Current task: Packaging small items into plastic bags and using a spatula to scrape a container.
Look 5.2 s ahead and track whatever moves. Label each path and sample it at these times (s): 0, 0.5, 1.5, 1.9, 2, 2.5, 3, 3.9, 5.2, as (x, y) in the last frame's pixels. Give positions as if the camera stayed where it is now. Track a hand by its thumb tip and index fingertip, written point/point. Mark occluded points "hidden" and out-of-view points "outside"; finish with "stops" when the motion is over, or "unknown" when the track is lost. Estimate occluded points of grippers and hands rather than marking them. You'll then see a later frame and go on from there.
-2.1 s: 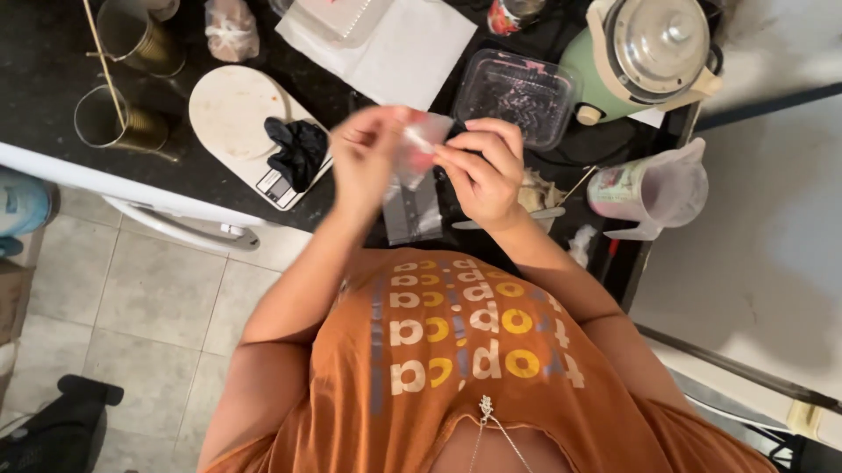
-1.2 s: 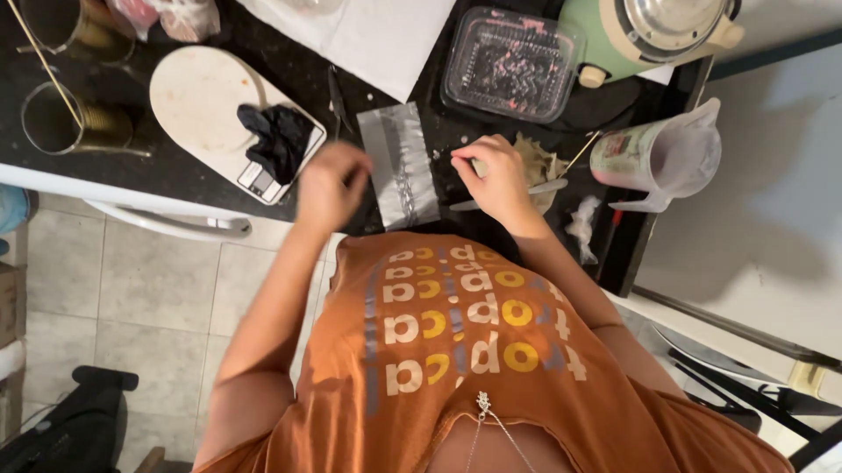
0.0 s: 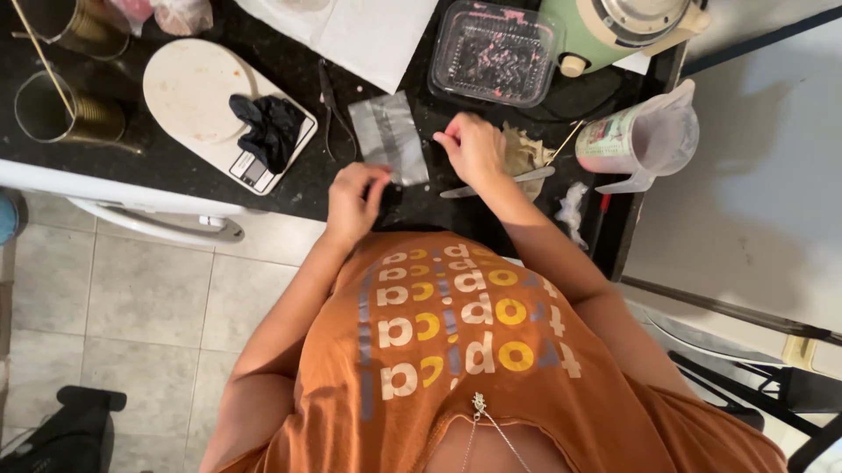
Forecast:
small clear plastic bag: (388, 139) (421, 130) (394, 97) (406, 103) (404, 93) (423, 90) (393, 122) (392, 93) (372, 125)
clear plastic container: (300, 4) (300, 4) (300, 4) (300, 4) (300, 4) (300, 4) (300, 4) (300, 4) outside
left hand: (387, 177)/(388, 178) (374, 130)/(376, 121) (357, 88)/(347, 95) (381, 87)/(384, 79) (393, 85)/(394, 77) (419, 146)/(426, 134) (350, 98)/(356, 92) (346, 105)/(366, 108) (340, 148)/(345, 108)
right hand: (435, 133)/(453, 143) (420, 111)/(410, 96) (431, 73)/(436, 76) (426, 69)/(427, 64) (405, 97)/(407, 93) (393, 86)/(412, 48) (402, 115)/(429, 101) (431, 76)/(434, 84) outside

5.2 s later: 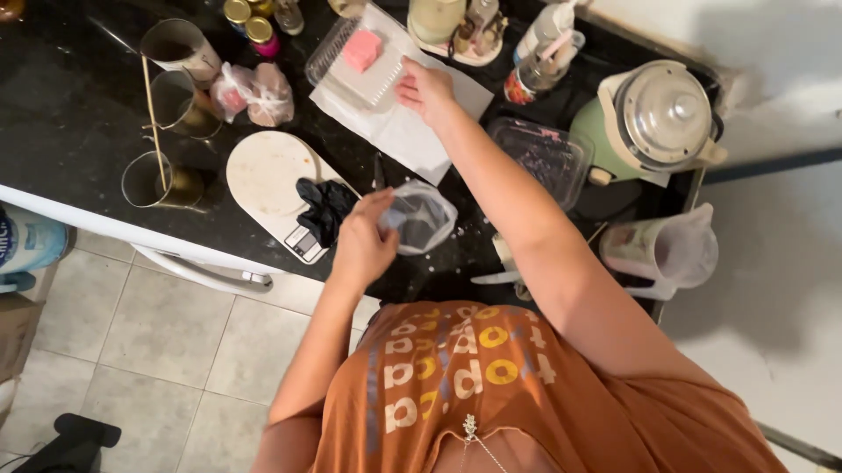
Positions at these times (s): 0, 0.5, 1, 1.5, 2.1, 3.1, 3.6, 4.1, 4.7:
small pink block: (362, 50) (385, 78) (417, 106) (416, 169) (416, 210) stops
clear plastic container: (360, 63) (390, 90) (424, 116) (424, 116) (424, 116) (452, 158) (444, 199) (444, 206) (468, 128)
left hand: (386, 233)/(396, 199) (383, 243)/(392, 209) (387, 239)/(398, 206) (393, 223)/(401, 185) (400, 227)/(408, 193) (412, 212)/(410, 190) (414, 208)/(407, 189) (412, 208)/(406, 191) (402, 212)/(412, 189)
right hand: (400, 60)/(403, 73) (430, 85)/(435, 86) (413, 133)/(427, 80) (422, 184)/(418, 155) (448, 78)/(454, 73) (510, 157)/(522, 164) (490, 223)/(505, 232) (481, 238)/(494, 245) (512, 143)/(517, 151)

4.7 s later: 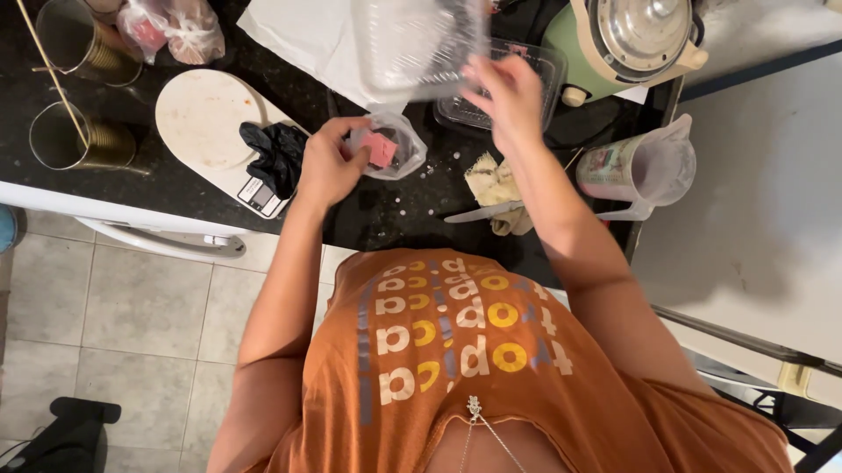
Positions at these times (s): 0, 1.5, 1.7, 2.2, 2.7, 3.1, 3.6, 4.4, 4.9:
small clear plastic bag: (389, 146) (394, 139) (398, 145) (397, 151) (408, 162) (418, 168) (414, 161) (419, 129) (410, 117)
small pink block: (379, 150) (393, 134) (397, 140) (401, 152) (412, 162) (424, 174) (419, 168) (416, 134) (414, 115)
clear plastic container: (418, 42) (374, 40) stops
left hand: (361, 152)/(370, 126) (383, 147)/(383, 141) (387, 157)/(387, 150) (373, 143)/(351, 165) (401, 112)/(399, 153) (388, 113)/(392, 163) (413, 152)/(389, 148) (413, 142)/(416, 107) (377, 113)/(366, 115)
right hand: (473, 61)/(480, 71) (412, 170)/(405, 142) (410, 164)/(408, 140) (439, 127)/(442, 132) (407, 160)/(408, 159) (423, 136)/(417, 138) (426, 147)/(426, 147) (426, 138)/(430, 140) (441, 136)/(441, 141)

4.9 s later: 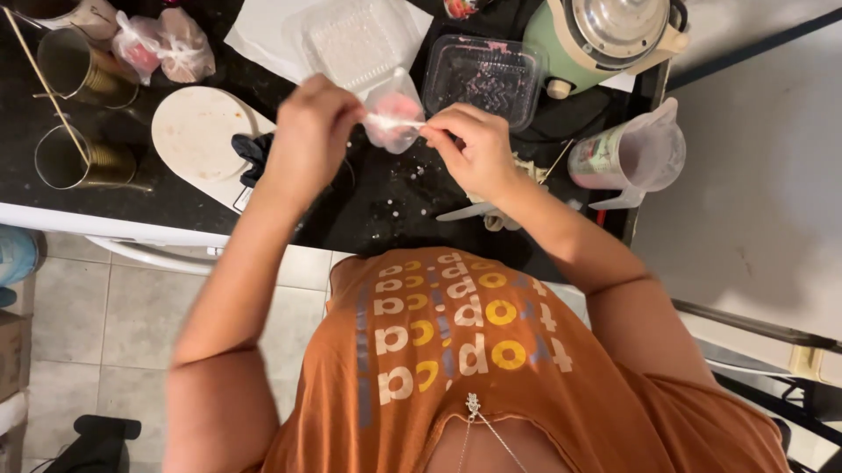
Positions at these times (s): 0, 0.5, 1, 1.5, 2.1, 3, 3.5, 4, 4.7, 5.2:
small clear plastic bag: (392, 114) (387, 169) (399, 178) (400, 152) (398, 121) (388, 124) (310, 127) (158, 58) (148, 77) (148, 77)
small pink block: (396, 112) (384, 169) (396, 177) (402, 158) hidden hidden (316, 125) (238, 103) (157, 81) (157, 81)
clear plastic container: (353, 43) (353, 43) (353, 43) (353, 43) (353, 43) (353, 43) (353, 43) (353, 43) (353, 36) (374, 68)
clear plastic container with pink residue: (484, 81) (484, 81) (484, 81) (484, 81) (484, 81) (484, 81) (484, 81) (484, 81) (481, 83) (382, 70)
left hand: (360, 112)/(350, 114) (380, 128)/(381, 141) (390, 150)/(387, 135) (397, 148)/(385, 153) (388, 126)/(399, 123) (370, 103)/(377, 109) (255, 94)/(269, 98) (128, 44)/(135, 39) (302, 60)/(303, 74) (315, 95)/(318, 104)
right hand: (423, 130)/(423, 136) (393, 158)/(404, 165) (399, 154)/(398, 162) (401, 145)/(399, 149) (407, 134)/(400, 136) (391, 147)/(409, 144) (388, 136)/(398, 150) (520, 116)/(526, 123) (544, 106)/(536, 110) (455, 82)/(458, 83)

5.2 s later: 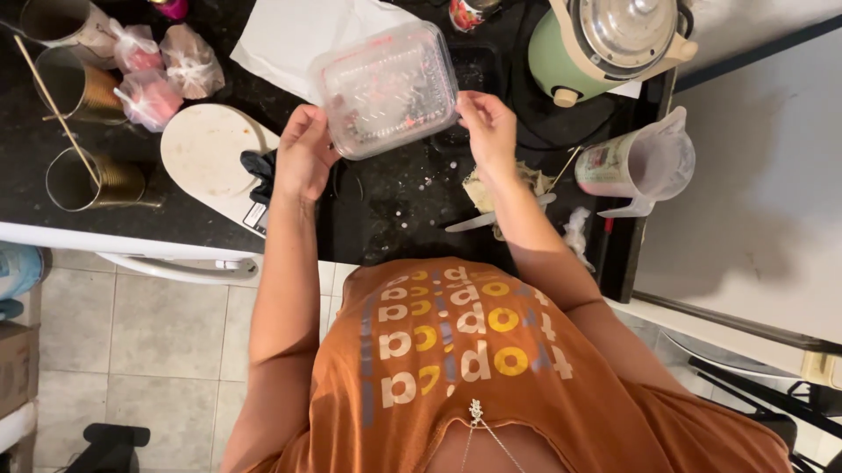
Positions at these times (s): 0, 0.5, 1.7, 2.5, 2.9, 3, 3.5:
clear plastic container: (382, 89) (330, 81) hidden hidden hidden hidden hidden
clear plastic container with pink residue: (388, 89) (325, 89) hidden hidden hidden hidden hidden
black plastic tray: (476, 84) (476, 84) (420, 189) (430, 191) stops
white paper towel: (316, 42) (316, 42) (316, 42) (352, 32) (382, 59) (389, 54) (378, 50)
left hand: (319, 112)/(323, 121) (265, 114)/(272, 124) (384, 164)/(383, 159) (322, 58)/(251, 32) (362, 71)/(369, 50) (398, 106)/(384, 56) (393, 51)/(393, 46)
right hand: (459, 96)/(462, 96) (512, 113)/(514, 113) (415, 87)/(412, 63) (417, 82)/(413, 80) (390, 63)/(389, 51) (389, 60)/(392, 43) (398, 63)/(397, 55)

